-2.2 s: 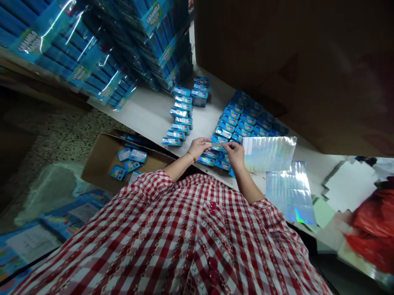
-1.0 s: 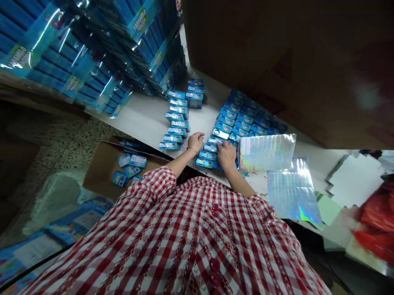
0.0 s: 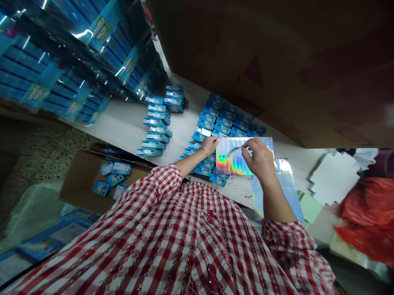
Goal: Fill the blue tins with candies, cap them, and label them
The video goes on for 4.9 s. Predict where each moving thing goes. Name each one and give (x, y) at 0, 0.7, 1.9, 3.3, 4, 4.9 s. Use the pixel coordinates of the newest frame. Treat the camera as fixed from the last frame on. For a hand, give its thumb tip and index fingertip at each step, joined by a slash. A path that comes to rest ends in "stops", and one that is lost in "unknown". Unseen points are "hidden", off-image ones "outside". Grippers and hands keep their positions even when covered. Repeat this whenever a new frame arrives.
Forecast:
holographic sticker strip: (236, 149) (195, 140) hidden hidden hidden hidden
left hand: (220, 141)/(220, 141) (190, 138)/(189, 131) (224, 142)/(224, 141) (195, 126)/(195, 121) (191, 131)/(196, 127) (196, 134)/(194, 134)
right hand: (242, 147)/(239, 148) (202, 140)/(202, 143) (237, 141)/(234, 137) (207, 131)/(205, 132) (208, 135)/(205, 131) (205, 138)/(204, 140)

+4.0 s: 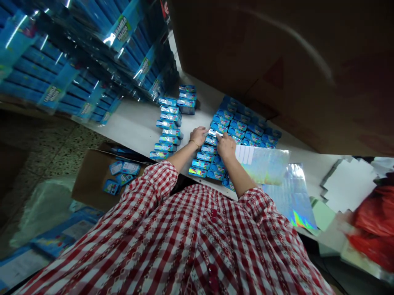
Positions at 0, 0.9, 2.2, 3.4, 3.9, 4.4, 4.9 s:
holographic sticker strip: (214, 133) (212, 138) (211, 140) hidden hidden hidden hidden
holographic sticker strip: hidden hidden hidden (247, 148) (216, 132) (214, 126) hidden
left hand: (203, 134)/(208, 130) (208, 137)/(205, 136) (206, 137)/(205, 135) (231, 140)/(234, 142) (212, 127)/(212, 126) (210, 123)/(210, 119) (233, 138)/(234, 133)
right hand: (222, 139)/(217, 135) (218, 142)/(216, 143) (219, 149)/(214, 143) (254, 143)/(252, 146) (222, 131)/(223, 132) (221, 127)/(220, 128) (269, 149)/(265, 143)

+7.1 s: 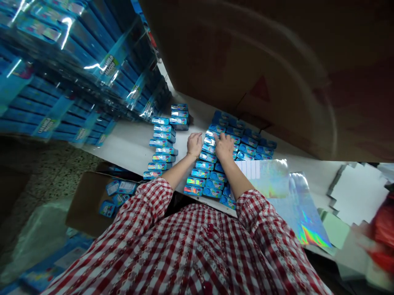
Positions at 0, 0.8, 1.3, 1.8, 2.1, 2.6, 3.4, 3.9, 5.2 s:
holographic sticker sheet: (261, 178) (261, 183) (259, 184) (253, 182) (257, 183) (262, 180) stops
holographic sticker strip: hidden hidden hidden hidden (273, 171) (222, 142) (212, 129) (213, 131) hidden
left hand: (201, 137)/(204, 133) (250, 167)/(247, 160) (252, 166)/(249, 165) (249, 165)/(246, 166) (249, 162)/(249, 161) (218, 140)/(216, 135) (208, 128)/(206, 123) (207, 129)/(211, 128) (253, 159)/(253, 159)
right hand: (218, 143)/(214, 135) (280, 166)/(274, 159) (264, 170)/(260, 163) (261, 174)/(255, 169) (276, 173)/(273, 173) (230, 139)/(231, 140) (220, 130)/(219, 131) (219, 134)/(215, 128) (282, 165)/(280, 167)

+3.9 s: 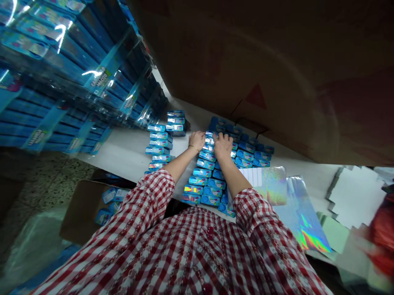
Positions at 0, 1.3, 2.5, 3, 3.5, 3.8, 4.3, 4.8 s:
holographic sticker sheet: (260, 186) (259, 190) (257, 176) (257, 176) (257, 176) (257, 176) (261, 188) (266, 188)
holographic sticker strip: hidden (272, 173) (213, 131) (211, 129) (211, 133) hidden hidden hidden
left hand: (204, 135)/(208, 134) (250, 165)/(250, 165) (209, 128)/(209, 129) unknown
right hand: (216, 141)/(212, 134) (279, 173)/(277, 175) (220, 131)/(220, 133) (220, 130)/(218, 130) (220, 135)/(216, 128) (262, 149)/(255, 139) (266, 173)/(261, 170) (271, 167)/(266, 162)

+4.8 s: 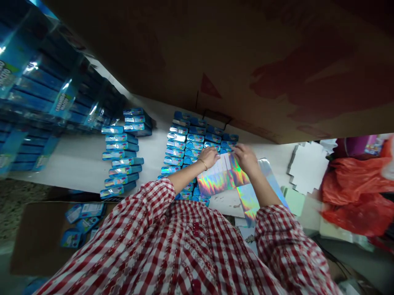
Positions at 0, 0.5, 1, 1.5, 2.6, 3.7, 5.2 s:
holographic sticker sheet: (222, 174) (223, 175) (206, 161) stops
row of blue candy tins: (174, 152) (174, 152) (174, 152) (174, 152) (174, 161) (172, 160) (154, 158)
holographic sticker strip: hidden (237, 161) (199, 135) (178, 115) hidden hidden hidden
left hand: (219, 157)/(217, 157) (218, 158)/(217, 157) (195, 135)/(193, 132) (173, 114)/(171, 107) (180, 138)/(178, 129) (178, 148)/(173, 136) (156, 177)/(150, 162)
right hand: (234, 153)/(231, 150) (240, 157)/(238, 160) (206, 133)/(207, 134) (188, 115)/(186, 116) (180, 122)/(180, 113) (159, 127)/(170, 115) (160, 162)/(163, 146)

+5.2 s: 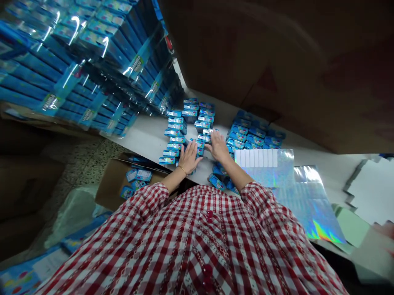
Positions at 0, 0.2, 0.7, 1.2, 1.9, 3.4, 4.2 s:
holographic sticker sheet: (263, 167) (263, 167) (258, 169) (255, 169) (266, 164) (261, 164) (257, 167)
holographic sticker strip: hidden hidden hidden hidden (253, 188) (215, 179) hidden
left hand: (201, 157)/(198, 144) (201, 152)/(197, 139) (253, 159)/(254, 149) (260, 154)/(258, 153) (245, 166)/(247, 167) (207, 173)/(210, 169) (257, 149)/(253, 149)
right hand: (207, 144)/(210, 132) (198, 141)/(201, 130) (287, 156)/(285, 149) (283, 161)/(277, 157) (261, 191)/(258, 193) (220, 190)/(219, 183) (278, 150)/(275, 144)

